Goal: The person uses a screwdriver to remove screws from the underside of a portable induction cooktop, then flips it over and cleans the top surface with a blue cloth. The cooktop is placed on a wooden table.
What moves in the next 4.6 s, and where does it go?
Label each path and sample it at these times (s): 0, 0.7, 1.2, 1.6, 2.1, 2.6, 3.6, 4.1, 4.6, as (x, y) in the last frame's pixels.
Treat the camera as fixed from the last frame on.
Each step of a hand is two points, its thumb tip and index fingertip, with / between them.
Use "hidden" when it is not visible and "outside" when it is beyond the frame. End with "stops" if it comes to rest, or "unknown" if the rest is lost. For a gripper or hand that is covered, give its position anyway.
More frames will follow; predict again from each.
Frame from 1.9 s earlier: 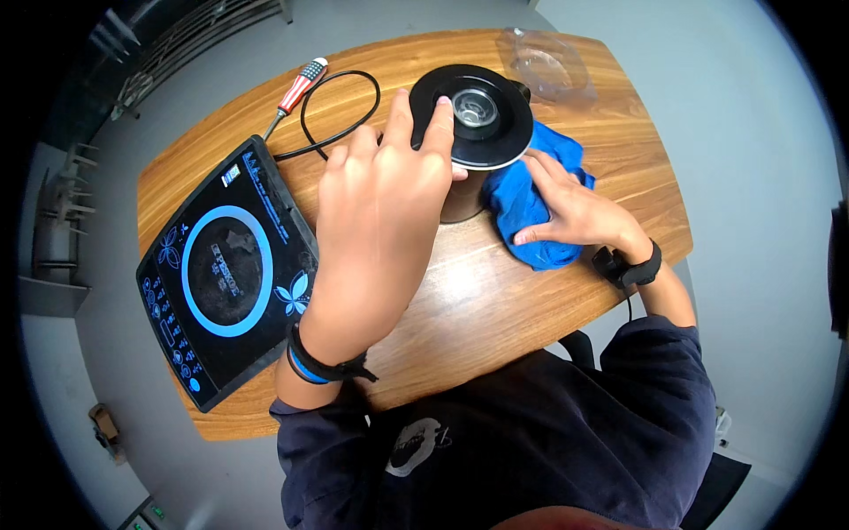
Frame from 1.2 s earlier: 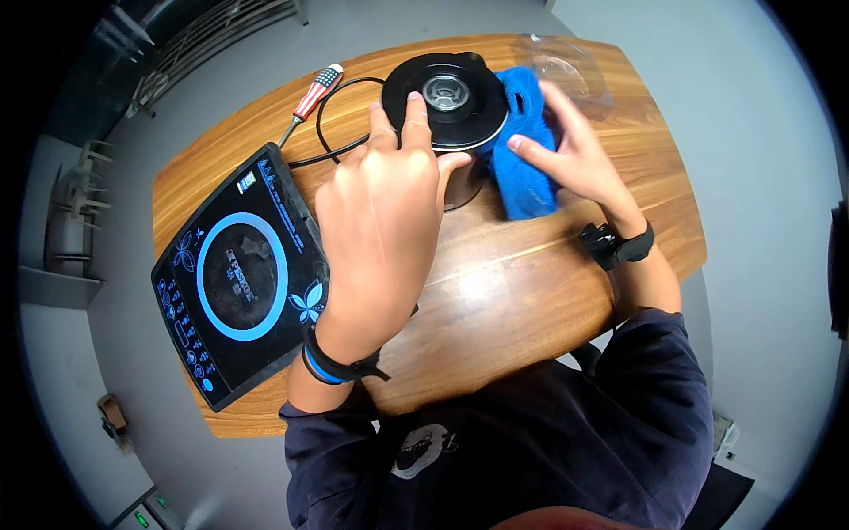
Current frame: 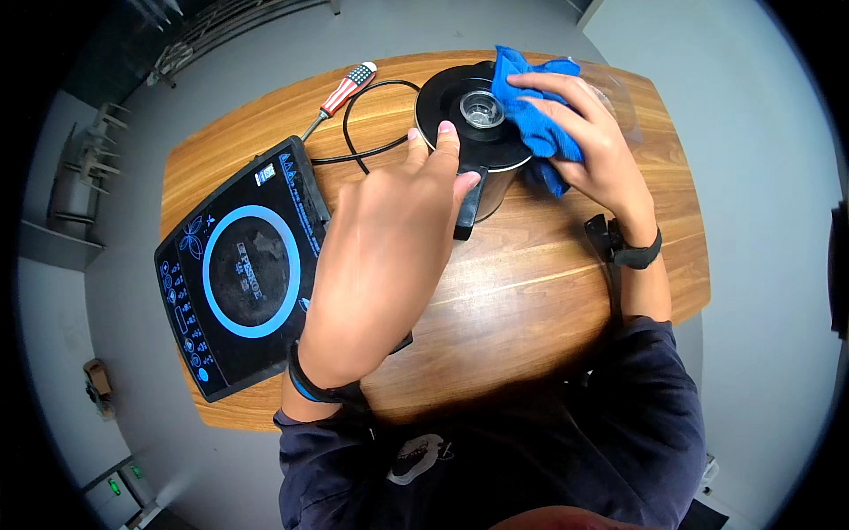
steel electric kettle with black lid: (476, 132) (480, 138) (483, 137) (488, 136) (479, 140) (479, 119) stops
blue cloth: (539, 117) (542, 137) (549, 147) (547, 155) (544, 159) (526, 153) (549, 86) (548, 96) (556, 111)
left hand: (466, 180)/(452, 130) (481, 186)/(459, 136) (470, 184)/(453, 132) (494, 210)/(452, 136) (391, 199)/(453, 134) (432, 162)/(457, 114) (505, 151)/(491, 110) (518, 167)/(485, 110) (459, 156)/(492, 114)
right hand: (536, 138)/(522, 110) (547, 166)/(513, 135) (550, 154)/(526, 113) (543, 142)/(532, 98) (532, 198)/(520, 98) (508, 198)/(506, 101) (525, 148)/(534, 67) (528, 148)/(538, 70) (538, 152)/(545, 94)

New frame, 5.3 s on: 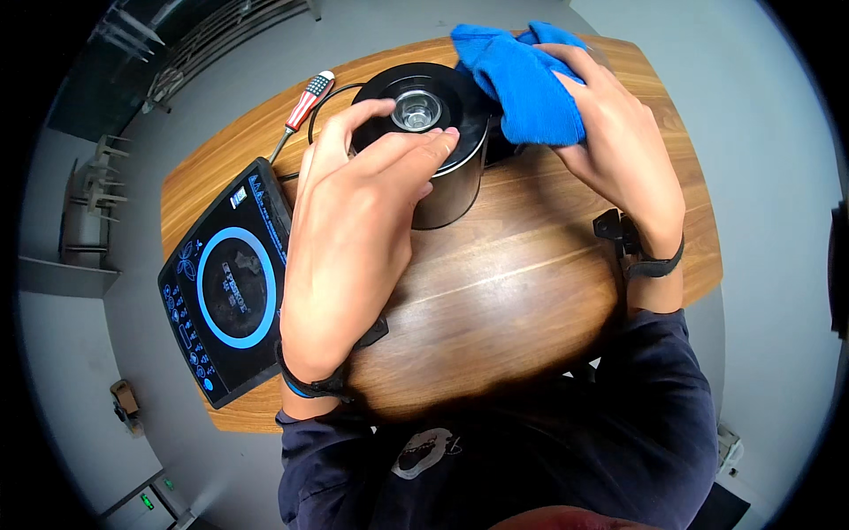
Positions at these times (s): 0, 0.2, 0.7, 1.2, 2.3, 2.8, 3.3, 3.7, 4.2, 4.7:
steel electric kettle with black lid: (424, 134) (420, 138) (408, 138) (401, 137) stops
blue cloth: (523, 85) (541, 100) (530, 118) (522, 106) (488, 116) (526, 139) (507, 195) (503, 176) stops
right hand: (536, 127)/(529, 74) (520, 135)/(542, 106) (507, 148)/(502, 97) (500, 140)/(493, 78) (485, 108)/(480, 77) (556, 112)/(542, 71) (517, 164)/(529, 154) (494, 120)/(510, 78) (496, 100)/(488, 59) (474, 108)/(462, 82)

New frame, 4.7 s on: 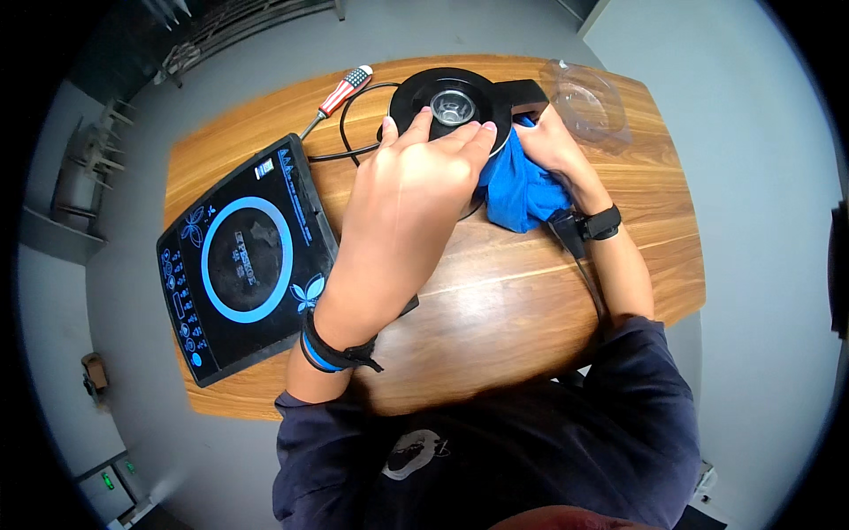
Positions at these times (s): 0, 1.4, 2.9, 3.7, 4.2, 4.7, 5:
left hand: (453, 166)/(483, 125) (445, 174)/(487, 137) (449, 176)/(490, 134) (447, 183)/(484, 137) (460, 183)/(491, 136) (448, 178)/(496, 135) (443, 178)/(489, 136)
right hand: (498, 123)/(490, 99) (514, 129)/(510, 101) (525, 144)/(507, 88) (514, 160)/(498, 104) (507, 151)/(498, 116) (512, 149)/(500, 107) (507, 152)/(502, 107)

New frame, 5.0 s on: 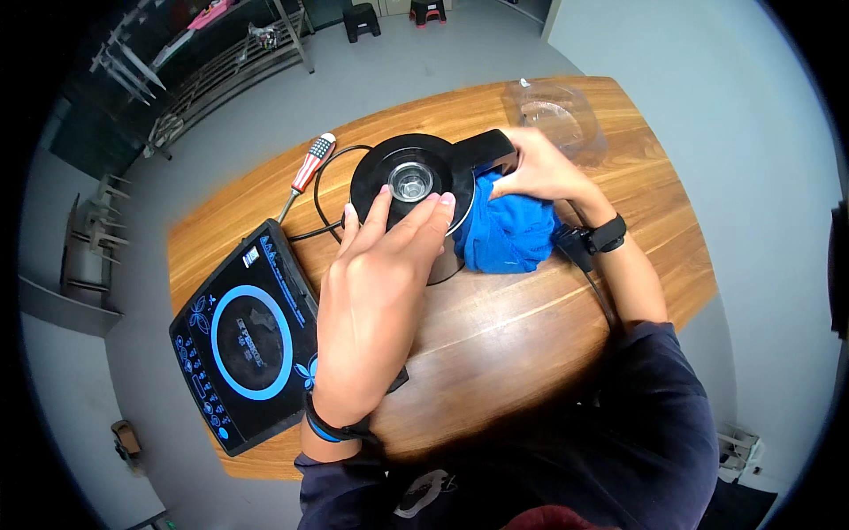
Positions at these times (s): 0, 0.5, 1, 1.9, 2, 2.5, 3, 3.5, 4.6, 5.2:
steel electric kettle with black lid: (415, 199) (417, 198) (430, 199) (429, 191) (425, 193) (437, 190) (454, 185) (443, 180) (441, 184) (435, 185)
blue cloth: (507, 228) (503, 232) (522, 236) (508, 231) (505, 233) (517, 239) (534, 238) (517, 207) (524, 217) (516, 225)
left hand: (410, 249)/(446, 198) (423, 247)/(444, 196) (423, 253)/(420, 191) (396, 250)/(427, 182) (389, 251)/(424, 180) (421, 252)/(430, 203) (471, 235)/(471, 217) (451, 222)/(420, 179) (409, 212)/(401, 173) (381, 256)/(420, 196)
right hand: (482, 194)/(469, 147) (484, 203)/(481, 162) (502, 207)/(496, 170) (492, 257)/(465, 161) (493, 253)/(463, 158) (500, 254)/(470, 174) (515, 247)/(483, 158) (497, 227)/(477, 132) (496, 227)/(488, 141) (482, 227)/(494, 144)

